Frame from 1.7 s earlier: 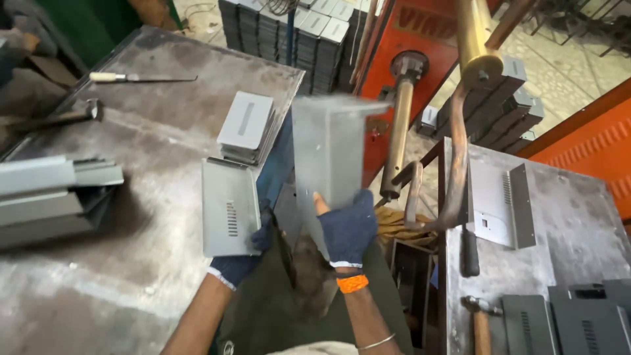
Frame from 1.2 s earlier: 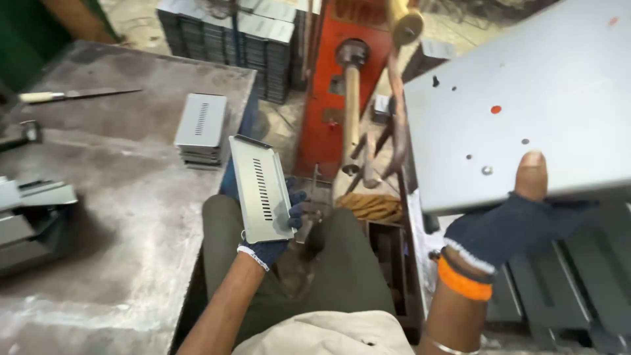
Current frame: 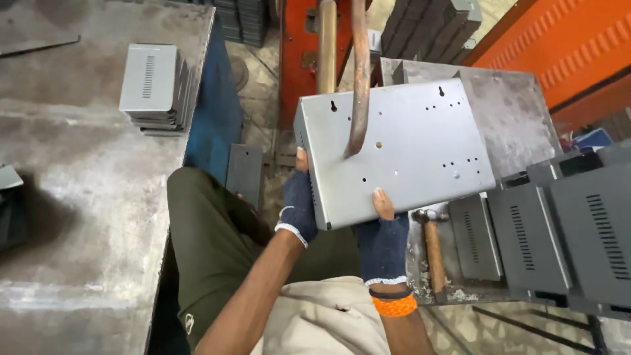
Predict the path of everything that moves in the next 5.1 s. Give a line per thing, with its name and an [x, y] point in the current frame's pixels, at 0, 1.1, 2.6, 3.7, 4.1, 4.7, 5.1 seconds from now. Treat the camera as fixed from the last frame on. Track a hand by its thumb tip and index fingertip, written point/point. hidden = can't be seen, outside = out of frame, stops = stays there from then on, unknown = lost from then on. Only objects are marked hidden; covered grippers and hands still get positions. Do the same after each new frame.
grey sheet-metal chassis with holes: [396, 150] [393, 95] [396, 116] [389, 117] [394, 101] [385, 87] [355, 84]
grey vented end plate: [310, 168] [312, 119] [364, 189] [353, 191] [363, 179] [371, 171] [337, 170]
left hand: [307, 148]/[316, 165] [336, 175]/[297, 100] [318, 137]/[332, 125] [301, 128]/[319, 117] [318, 132]/[328, 123] [330, 164]/[292, 110] [294, 165]/[257, 116]
right hand: [374, 204]/[370, 188] [381, 127]/[387, 130] [429, 159]/[417, 154] [433, 166]/[423, 160] [432, 150]/[423, 143] [434, 122]/[429, 120] [400, 124]/[389, 118]

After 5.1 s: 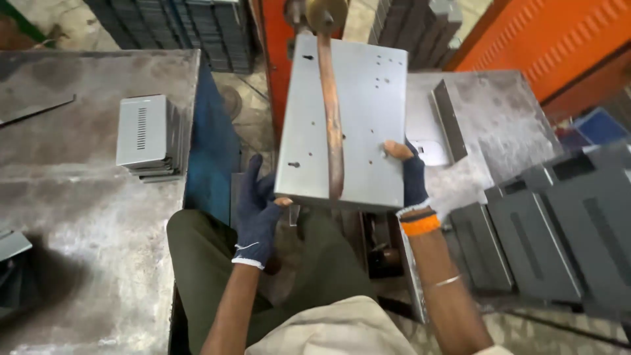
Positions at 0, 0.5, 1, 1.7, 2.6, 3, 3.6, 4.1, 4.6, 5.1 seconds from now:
grey sheet-metal chassis with holes: [345, 120] [341, 121] [368, 148] [366, 162] [367, 173] [365, 175] [377, 204] [406, 188] stops
grey vented end plate: [337, 204] [316, 201] [331, 208] [334, 224] [339, 232] [335, 229] [320, 207] [325, 198] [322, 199] [323, 208]
ball-peen hammer with wooden handle: [420, 278] [420, 278] [420, 278] [457, 261] [440, 283] [432, 276] [429, 278] stops
left hand: [295, 204]/[255, 161] [275, 189]/[248, 157] [333, 201]/[308, 169] [349, 216]/[319, 203] [351, 219]/[325, 204] [344, 213]/[315, 189] [345, 203]/[322, 156] [338, 212]/[324, 154] [335, 216]/[323, 162] [334, 218]/[323, 168]
right hand: [393, 153]/[383, 147] [382, 156]/[377, 145] [403, 169]/[389, 173] [446, 243]/[458, 243] [411, 229]/[407, 235] [397, 234]/[398, 224] [413, 194]/[421, 178] [381, 168]/[398, 177] [376, 152]/[400, 169] [373, 168]/[391, 179]

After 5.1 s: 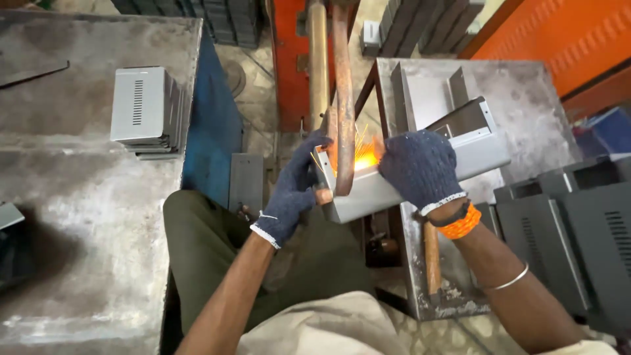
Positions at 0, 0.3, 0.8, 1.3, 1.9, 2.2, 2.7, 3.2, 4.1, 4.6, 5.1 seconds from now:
grey sheet-metal chassis with holes: [414, 168] [413, 144] [407, 152] [391, 212] [347, 221] [354, 227] [306, 235] [309, 234] [327, 227] [325, 228] [297, 222]
grey vented end plate: [325, 184] [326, 160] [324, 169] [295, 215] [349, 214] [359, 216] [373, 225] [377, 222] [369, 205] [368, 205] [360, 200]
ball-peen hammer with wooden handle: [432, 254] [432, 254] [432, 254] [432, 254] [432, 254] [432, 261] [433, 269] [444, 351] outside [371, 354] [411, 286]
left hand: [338, 194]/[328, 141] [339, 168]/[322, 110] [304, 152]/[326, 130] [234, 175]/[275, 156] [272, 194]/[274, 192] [284, 189]/[276, 218] [305, 191]/[294, 229] [304, 197]/[297, 231] [294, 200]/[289, 231] [292, 201]/[293, 229] [281, 192]/[287, 223]
right hand: [380, 145]/[397, 158] [386, 125]/[398, 132] [378, 132]/[395, 146] [373, 172]/[392, 212] [400, 196]/[403, 209] [418, 203]/[419, 213] [428, 237]/[429, 239] [390, 309]/[403, 288] [373, 351]/[399, 325] [348, 341]/[356, 308] [390, 268]/[412, 267]

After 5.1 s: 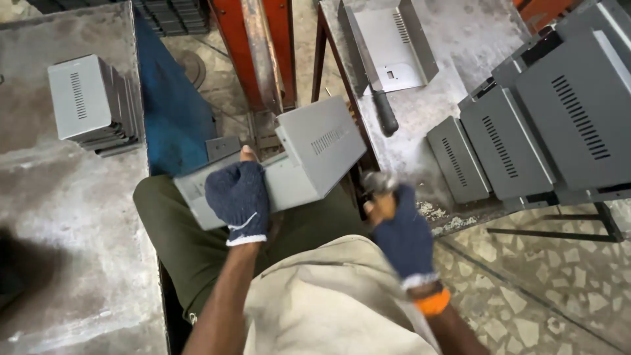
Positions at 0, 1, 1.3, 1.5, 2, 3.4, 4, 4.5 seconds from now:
grey sheet-metal chassis with holes: [266, 177] [207, 83] [206, 86] [208, 88] [205, 95] [210, 130] [238, 190] [241, 187]
grey vented end plate: [323, 141] [315, 118] [316, 117] [317, 121] [315, 124] [318, 130] [320, 153] [322, 150]
ball-peen hammer with wooden handle: [385, 207] [415, 164] [415, 164] [415, 164] [415, 164] [415, 164] [394, 214] [386, 218]
left hand: [243, 151]/[257, 181] [254, 61]/[244, 71] [257, 70]/[247, 70] [260, 70]/[250, 70] [265, 73]/[253, 76] [262, 96]/[251, 109] [271, 140]/[267, 164] [269, 148]/[267, 169]
right hand: [367, 200]/[389, 195] [297, 104]/[305, 48] [300, 113]/[311, 65] [301, 115]/[310, 68] [303, 116]/[310, 70] [343, 104]/[355, 80] [396, 183]/[394, 188] [368, 194]/[364, 192]

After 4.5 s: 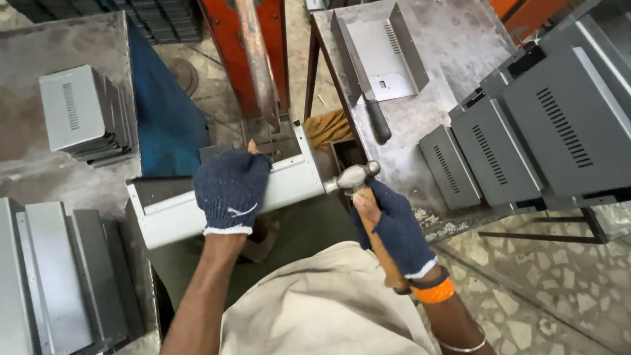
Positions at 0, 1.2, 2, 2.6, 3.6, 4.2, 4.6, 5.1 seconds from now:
grey sheet-metal chassis with holes: [229, 195] outside outside outside outside outside outside outside
grey vented end plate: [311, 158] hidden outside outside [626, 7] outside outside hidden
ball-peen hammer with wooden handle: [375, 225] [400, 198] stops
stack of grey vented enclosures: [518, 143] [518, 143] [518, 143] [506, 177] [509, 96] [504, 81] [491, 71] [491, 71]
left hand: [258, 155]/[255, 177] [553, 316]/[561, 282] [484, 177]/[480, 144] unknown
right hand: [356, 201]/[353, 199] outside [458, 226]/[467, 223] [446, 189]/[483, 204] [462, 145]/[481, 151] [459, 128]/[484, 134] [454, 139]/[481, 139] [328, 173]/[326, 159]

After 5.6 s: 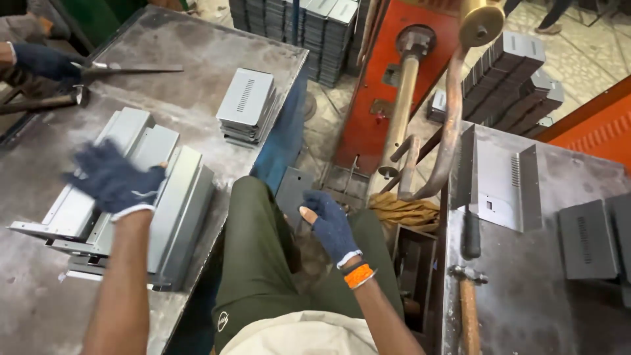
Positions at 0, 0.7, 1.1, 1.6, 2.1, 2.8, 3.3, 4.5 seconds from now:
grey sheet-metal chassis with holes: [89, 177] [137, 171] [215, 133] [323, 123] [322, 142] [418, 81] outside [478, 217]
grey vented end plate: [246, 97] [246, 97] [246, 97] [249, 95] [244, 98] [255, 159] [339, 216] [378, 218]
left hand: [168, 166]/[112, 142] [181, 168]/[158, 131] [255, 175]/[278, 142] [259, 113]/[249, 93] [252, 112]/[220, 101] [252, 159]/[282, 159] [332, 206]/[359, 215] [393, 181]/[388, 202]
right hand: [306, 214]/[306, 199] [284, 206]/[287, 183] [276, 174]/[289, 106] [312, 173]/[347, 162] [317, 175]/[348, 168] [357, 157]/[405, 147] [599, 255]/[590, 259] [444, 264]/[440, 249]

